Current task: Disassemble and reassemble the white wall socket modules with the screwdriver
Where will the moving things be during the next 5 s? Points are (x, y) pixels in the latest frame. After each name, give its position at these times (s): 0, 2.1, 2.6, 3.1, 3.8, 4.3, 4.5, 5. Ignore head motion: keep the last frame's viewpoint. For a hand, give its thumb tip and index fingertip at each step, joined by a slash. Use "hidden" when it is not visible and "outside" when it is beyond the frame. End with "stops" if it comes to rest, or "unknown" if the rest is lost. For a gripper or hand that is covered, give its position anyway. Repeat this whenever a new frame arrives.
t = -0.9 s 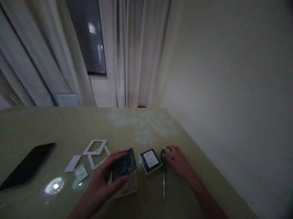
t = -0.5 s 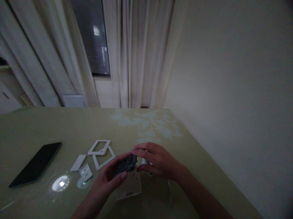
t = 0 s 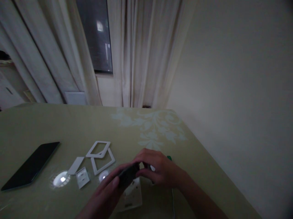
black switch module: (128, 175) (121, 192) (115, 195) (131, 169) (136, 190) (137, 195) (138, 197) (138, 193)
right hand: (135, 176)/(131, 166) outside/(116, 172) outside/(111, 178) (128, 200)/(131, 157) (130, 198)/(130, 178) (133, 203)/(130, 177) stops

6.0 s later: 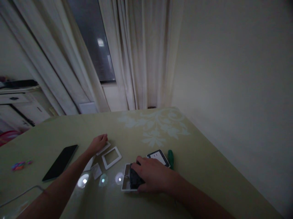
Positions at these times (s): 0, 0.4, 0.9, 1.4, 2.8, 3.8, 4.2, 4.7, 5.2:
black switch module: (136, 176) (136, 178) (134, 170) (136, 148) (124, 139) stops
white open mounting box: (129, 179) (129, 179) (125, 175) (136, 156) (124, 146) stops
white socket module with dark rim: (158, 159) (158, 159) (158, 159) (157, 163) (158, 180) stops
green-handled screwdriver: (171, 162) (171, 162) (171, 162) (171, 162) (164, 147) (164, 151) (167, 147) (167, 146) (166, 152)
left hand: (111, 139)/(109, 136) (104, 139)/(103, 136) (128, 163)/(130, 148) (139, 157)/(135, 142) (153, 194)/(158, 166) (153, 191)/(158, 166) (152, 192)/(158, 167) stops
right hand: (137, 195)/(133, 171) (137, 196)/(133, 172) (134, 188)/(131, 159) (161, 183)/(156, 153) (168, 120)/(169, 132) (162, 132)/(168, 144) (166, 123)/(170, 135) (166, 123)/(171, 134) (160, 148)/(169, 158)

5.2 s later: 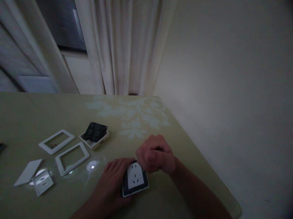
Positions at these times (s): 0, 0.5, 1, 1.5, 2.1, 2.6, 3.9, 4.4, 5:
green-handled screwdriver: (151, 153) (150, 163) (155, 159) (148, 170) (150, 161) (150, 164) (152, 161) (151, 159) (139, 158)
left hand: (127, 190)/(135, 165) (129, 189)/(136, 163) (132, 187)/(137, 161) stops
right hand: (145, 154)/(154, 161) (140, 165)/(149, 163) (152, 158)/(155, 153) (145, 164)/(144, 158) (140, 154)/(147, 146) (142, 169)/(135, 154) (149, 161)/(144, 141) (148, 160)/(138, 142) (138, 157)/(137, 151)

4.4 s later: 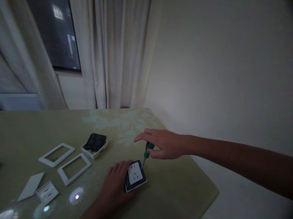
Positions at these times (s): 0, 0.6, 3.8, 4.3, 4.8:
white socket module with dark rim: (135, 175) (135, 175) (141, 172) stops
green-handled screwdriver: (147, 152) (139, 149) (133, 156) (133, 156) (133, 160)
right hand: (145, 152)/(136, 141) (139, 149)/(137, 145) (126, 157)/(130, 156) (126, 159)/(130, 157) (123, 165)/(128, 160)

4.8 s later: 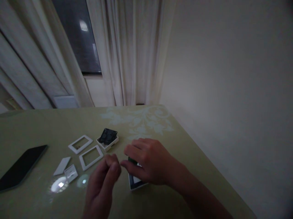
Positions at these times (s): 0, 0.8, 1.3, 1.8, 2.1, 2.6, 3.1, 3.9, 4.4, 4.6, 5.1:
green-handled screwdriver: (132, 161) (126, 165) (133, 159) (131, 156) (131, 158) (135, 159) (130, 157) (131, 159) (130, 158) (126, 160) (132, 153)
left hand: (116, 168)/(121, 174) (132, 170)/(133, 176) (138, 190)/(139, 172) (139, 189)/(139, 172) (132, 174)/(133, 176) (132, 171)/(131, 174) (132, 170)/(130, 174) (132, 169)/(131, 171) (132, 170)/(129, 176) (133, 169)/(131, 168) (138, 175)/(135, 163)
right hand: (120, 165)/(128, 160) (121, 169)/(119, 162) (128, 163)/(130, 160) (127, 162)/(128, 159) (122, 162)/(126, 156) (119, 165)/(129, 155) (117, 166)/(129, 156) (116, 167)/(127, 157) (116, 167)/(127, 158) (113, 171)/(126, 160) (119, 159)/(129, 155)

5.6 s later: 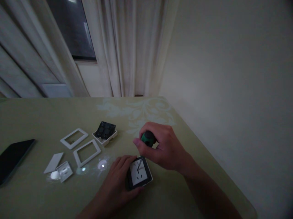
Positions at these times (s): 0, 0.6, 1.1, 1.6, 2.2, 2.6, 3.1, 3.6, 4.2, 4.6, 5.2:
green-handled screwdriver: (146, 144) (147, 146) (154, 142) (154, 142) (154, 143) (151, 142) (148, 144) (149, 145) (147, 144) (145, 151) (143, 155)
left hand: (138, 185)/(139, 159) (136, 169)/(139, 166) (130, 168)/(132, 168) (131, 172)/(130, 175) (86, 146)/(86, 147) (111, 155)/(111, 154) (136, 181)/(137, 159) (136, 182)/(137, 159) (136, 182)/(137, 159) (137, 182)/(138, 160) (137, 169)/(140, 170)
right hand: (135, 141)/(142, 142) (135, 143)/(142, 144) (144, 136)/(151, 140) (144, 137)/(152, 139) (144, 136)/(152, 139) (139, 142)/(148, 142) (136, 146)/(145, 145) (137, 147)/(146, 146) (137, 146)/(145, 146) (142, 158)/(142, 153) (133, 165)/(141, 158)

